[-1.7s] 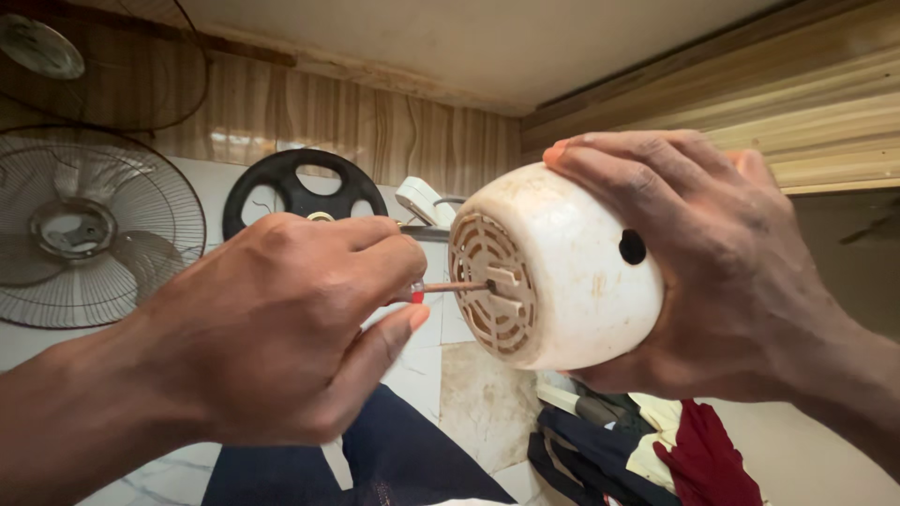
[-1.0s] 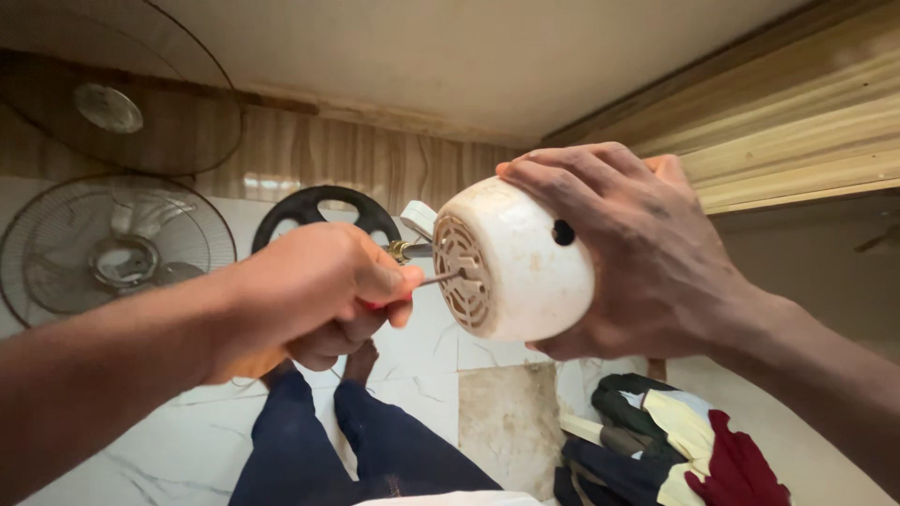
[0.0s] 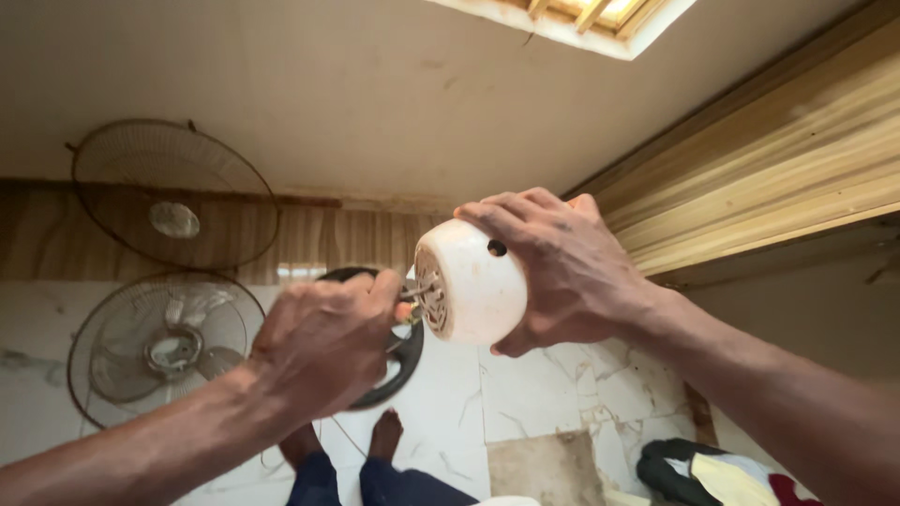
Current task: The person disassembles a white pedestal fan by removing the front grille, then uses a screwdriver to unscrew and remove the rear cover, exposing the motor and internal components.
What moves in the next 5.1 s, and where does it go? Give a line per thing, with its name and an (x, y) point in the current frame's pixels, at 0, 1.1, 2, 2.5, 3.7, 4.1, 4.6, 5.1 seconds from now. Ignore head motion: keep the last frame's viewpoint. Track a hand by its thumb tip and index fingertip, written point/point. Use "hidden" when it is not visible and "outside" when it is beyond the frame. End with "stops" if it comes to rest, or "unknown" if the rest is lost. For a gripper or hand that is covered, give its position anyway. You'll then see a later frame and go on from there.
red-handled screwdriver: (405, 295) (407, 308) (400, 305) (387, 323) (399, 296) (387, 296) (369, 295) (359, 303)
white plastic motor cover: (475, 281) (483, 290) (477, 296) (478, 294) (479, 292) (478, 288) (476, 285) (509, 280)
left hand: (399, 309)/(379, 311) (404, 310)/(386, 344) (394, 311)/(393, 322) (398, 304)/(388, 326) (389, 289)/(367, 315) (391, 297)/(364, 302) (400, 303)/(367, 295) (391, 317)/(366, 308)
right hand: (503, 353)/(462, 211) (520, 360)/(459, 228) (513, 359)/(458, 224) (522, 355)/(454, 225) (519, 356)/(456, 220) (517, 355)/(455, 213) (510, 354)/(455, 204) (572, 303)/(549, 177)

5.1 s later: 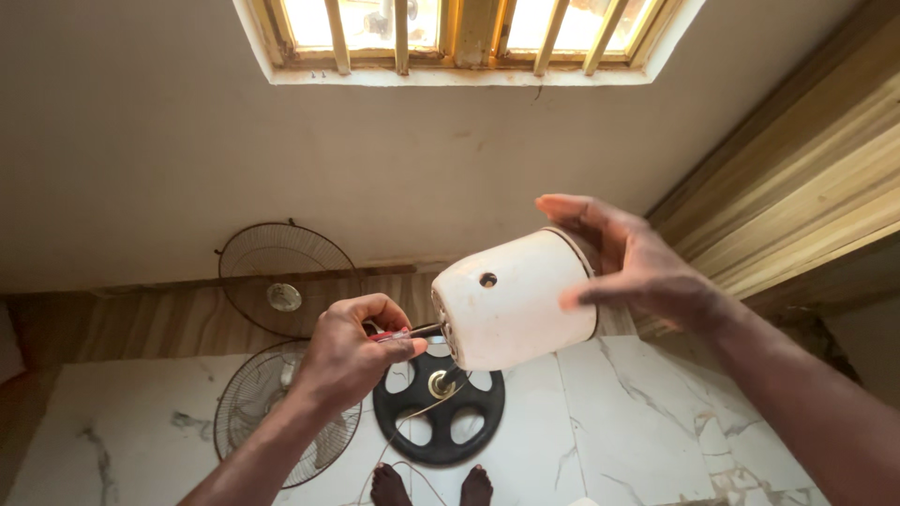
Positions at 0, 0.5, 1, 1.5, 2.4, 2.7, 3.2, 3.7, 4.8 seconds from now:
red-handled screwdriver: (398, 335) (404, 302) (385, 251) (379, 246) (409, 264) (425, 269) (422, 269) (433, 273) (436, 276)
white plastic motor cover: (513, 299) (503, 280) (494, 273) (495, 273) (508, 282) (510, 281) (507, 285) (511, 284) (495, 290)
left hand: (424, 345)/(405, 340) (396, 303)/(394, 318) (383, 252)/(380, 251) (372, 239)/(373, 234) (407, 269)/(402, 264) (419, 255)/(408, 286) (417, 263)/(415, 273) (432, 276)/(417, 283) (442, 286)/(455, 277)
right hand: (561, 309)/(542, 208) (542, 325)/(549, 231) (503, 319)/(574, 222) (506, 320)/(566, 227) (547, 346)/(532, 232) (549, 345)/(532, 233) (550, 353)/(532, 235) (550, 352)/(536, 237) (507, 352)/(491, 229)

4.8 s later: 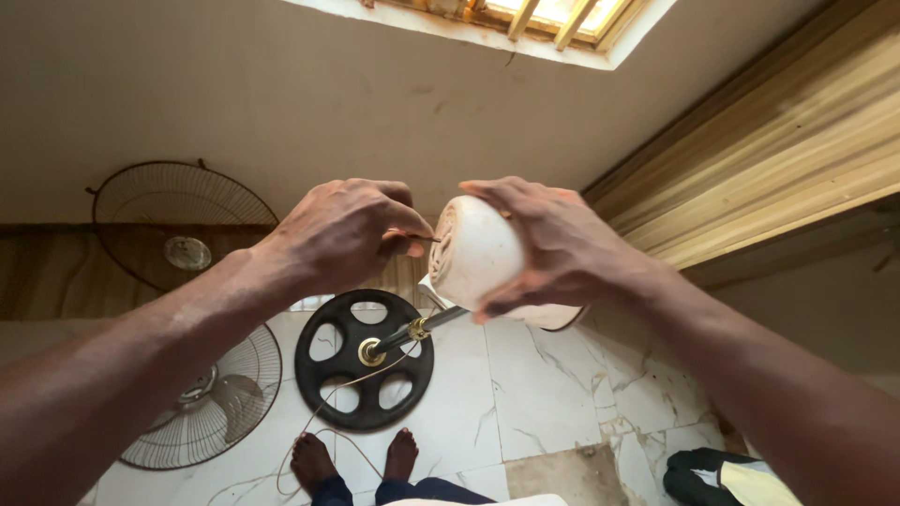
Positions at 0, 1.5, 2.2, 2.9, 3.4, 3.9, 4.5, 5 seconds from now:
red-handled screwdriver: (411, 235) (418, 236) (392, 229) (412, 234) (399, 234) (414, 234) (424, 237) (389, 269)
left hand: (418, 246)/(430, 238) (410, 230)/(398, 238) (416, 240)/(393, 228) (421, 231)/(400, 230) (421, 244)/(398, 232) (414, 230)/(405, 235) (417, 247)/(431, 243) (432, 240)/(429, 246)
right hand: (485, 322)/(475, 188) (463, 305)/(445, 195) (461, 308)/(442, 196) (467, 305)/(447, 196) (467, 304)/(448, 198) (465, 306)/(448, 197) (461, 306)/(446, 199) (457, 307)/(444, 196)

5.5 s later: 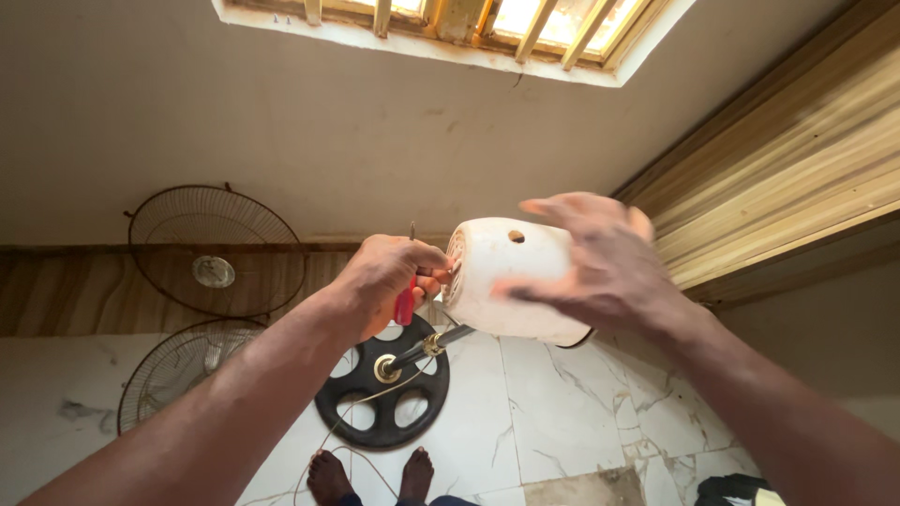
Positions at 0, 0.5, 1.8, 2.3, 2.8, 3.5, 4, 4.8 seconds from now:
red-handled screwdriver: (406, 292) (397, 282) (386, 298) (361, 280) (360, 248) (398, 216) (344, 214) (402, 233)
long silver screw: hidden hidden (423, 267) (407, 255) (415, 220) (482, 188) (480, 187) (479, 198)
left hand: (444, 261)/(444, 266) (433, 255)/(427, 261) (421, 254)/(424, 277) (391, 250)/(388, 253) (397, 218)/(393, 208) (453, 188)/(456, 176) (385, 167)/(391, 156) (458, 198)/(454, 193)
right hand: (502, 306)/(529, 208) (525, 343)/(535, 220) (516, 342)/(528, 221) (512, 342)/(526, 219) (514, 322)/(529, 214) (501, 202)/(495, 186) (507, 199)/(499, 193) (501, 208)/(502, 192)

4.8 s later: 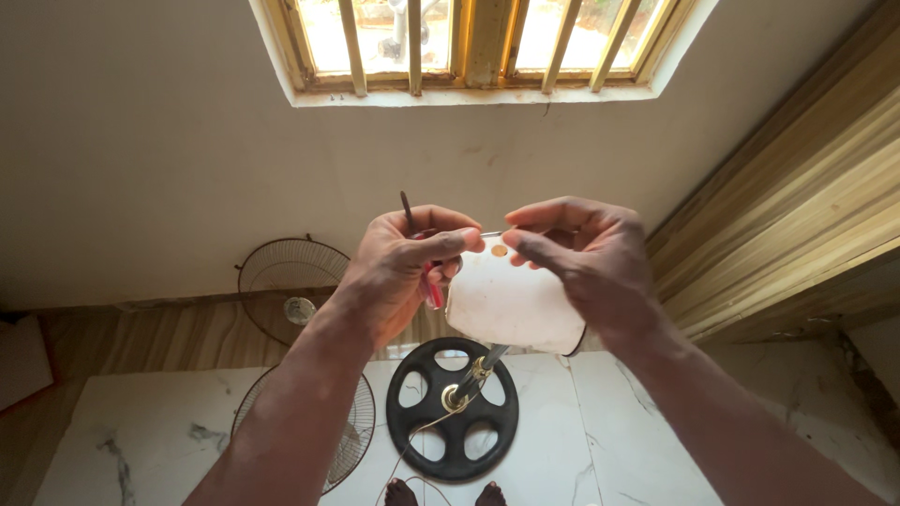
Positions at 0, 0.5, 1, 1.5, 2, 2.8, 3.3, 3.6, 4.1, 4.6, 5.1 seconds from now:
red-handled screwdriver: (426, 273) (395, 299) (431, 235) (456, 221) (442, 229) hidden hidden hidden hidden hidden hidden
white plastic motor cover: (512, 298) (512, 298) (521, 299) (526, 299) (512, 302) (500, 297) (496, 296) (498, 299) (493, 299) (488, 299) (483, 299)
long silver screw: (492, 233) (428, 266) hidden hidden hidden hidden hidden hidden hidden hidden hidden
left hand: (471, 236)/(471, 232) (412, 270)/(428, 263) (491, 258)/(459, 274) (498, 270)/(452, 274) (486, 266)/(452, 267) (467, 348)/(457, 254) (458, 350)/(452, 262) (459, 350)/(450, 259) (462, 361)/(446, 248) (457, 359)/(461, 267) (454, 362)/(458, 270)
right hand: (513, 240)/(514, 225) (584, 272)/(578, 254) (589, 271)/(585, 253) (589, 274)/(584, 251) (592, 277)/(577, 260) (577, 296)/(567, 250) (583, 311)/(570, 255) (584, 314)/(571, 258) (587, 313)/(572, 256) (584, 344)/(572, 258) (587, 341)/(575, 259)

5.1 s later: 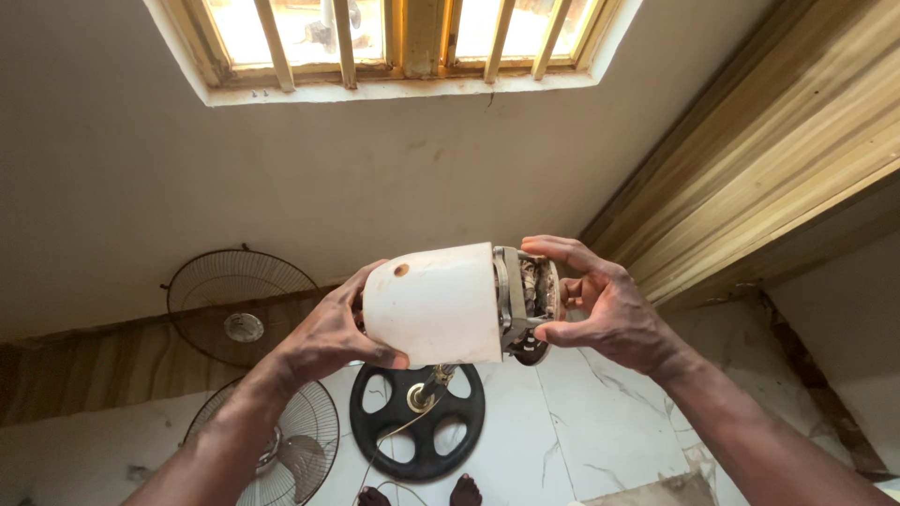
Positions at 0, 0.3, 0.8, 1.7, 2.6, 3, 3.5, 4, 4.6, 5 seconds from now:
red-handled screwdriver: hidden hidden hidden hidden hidden (420, 275) (412, 274) (463, 267) (356, 362) (372, 379)
white plastic motor cover: (430, 304) (428, 306) (416, 316) (414, 302) (427, 315) (444, 338) (436, 340) (466, 348) (423, 303) (418, 314)
left hand: (404, 369)/(406, 267) (403, 367)/(405, 271) (398, 391)/(394, 289) (394, 378)/(392, 273) (391, 323)/(368, 286) (462, 297)/(421, 287) (435, 293)/(417, 302) (458, 299)/(445, 320) (382, 264)/(379, 319) (379, 269)/(413, 324)
right hand: (538, 339)/(524, 253) (543, 336)/(527, 249) (548, 329)/(535, 242) (545, 327)/(536, 234) (573, 347)/(598, 319) (521, 352)/(514, 345) (516, 360)/(509, 355) (513, 361)/(497, 358) (523, 364)/(502, 356) (561, 369)/(535, 365)

